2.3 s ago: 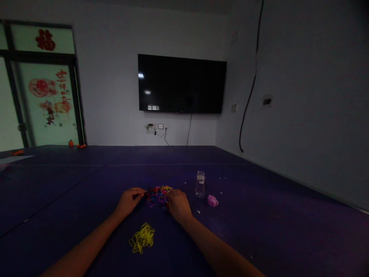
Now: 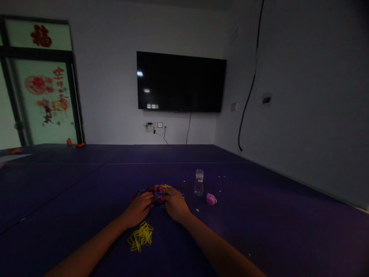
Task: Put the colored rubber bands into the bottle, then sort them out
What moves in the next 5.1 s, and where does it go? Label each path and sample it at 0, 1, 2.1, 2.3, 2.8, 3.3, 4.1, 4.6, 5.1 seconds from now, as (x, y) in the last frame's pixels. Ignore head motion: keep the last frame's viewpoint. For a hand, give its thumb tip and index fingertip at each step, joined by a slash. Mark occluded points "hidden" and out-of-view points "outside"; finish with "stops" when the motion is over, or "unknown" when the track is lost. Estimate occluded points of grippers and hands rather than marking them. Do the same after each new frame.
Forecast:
right hand: (167, 204)/(159, 202) (166, 206)/(155, 202) (169, 203)/(160, 190) (167, 203)/(156, 192) (168, 204)/(158, 202) stops

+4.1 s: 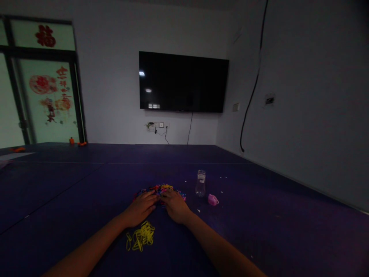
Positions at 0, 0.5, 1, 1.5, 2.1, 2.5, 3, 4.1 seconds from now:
left hand: (154, 208)/(162, 200) (155, 206)/(161, 202) (154, 206)/(159, 203) (152, 204)/(160, 197) (152, 203)/(158, 204) (152, 203)/(158, 204) (145, 226)/(141, 236) (155, 190)/(149, 204)
right hand: (166, 205)/(157, 200) (164, 205)/(158, 199) (164, 205)/(160, 201) (163, 204)/(158, 201) (162, 204)/(156, 200) (162, 205)/(155, 200) (164, 202)/(157, 198) (185, 189)/(180, 182)

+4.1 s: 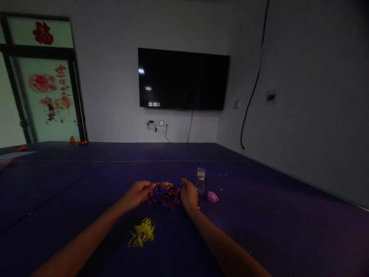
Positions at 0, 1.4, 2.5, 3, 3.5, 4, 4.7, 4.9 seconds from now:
pile of multicolored rubber bands: (164, 194) (164, 193) (157, 193) (157, 193) (157, 193) (158, 195) (159, 194) (162, 196)
left hand: (156, 188)/(149, 201) (156, 204)/(162, 195) (152, 201)/(156, 195) (153, 200)/(156, 193) (154, 200)/(157, 193) (154, 201)/(156, 194) (156, 205)/(160, 193) (157, 205)/(161, 196)
right hand: (185, 186)/(180, 179) (169, 190)/(168, 184) (159, 191)/(156, 183) (157, 193)/(153, 192) (158, 191)/(159, 196) (157, 193)/(157, 186) (162, 187)/(159, 189) (169, 189)/(162, 185)

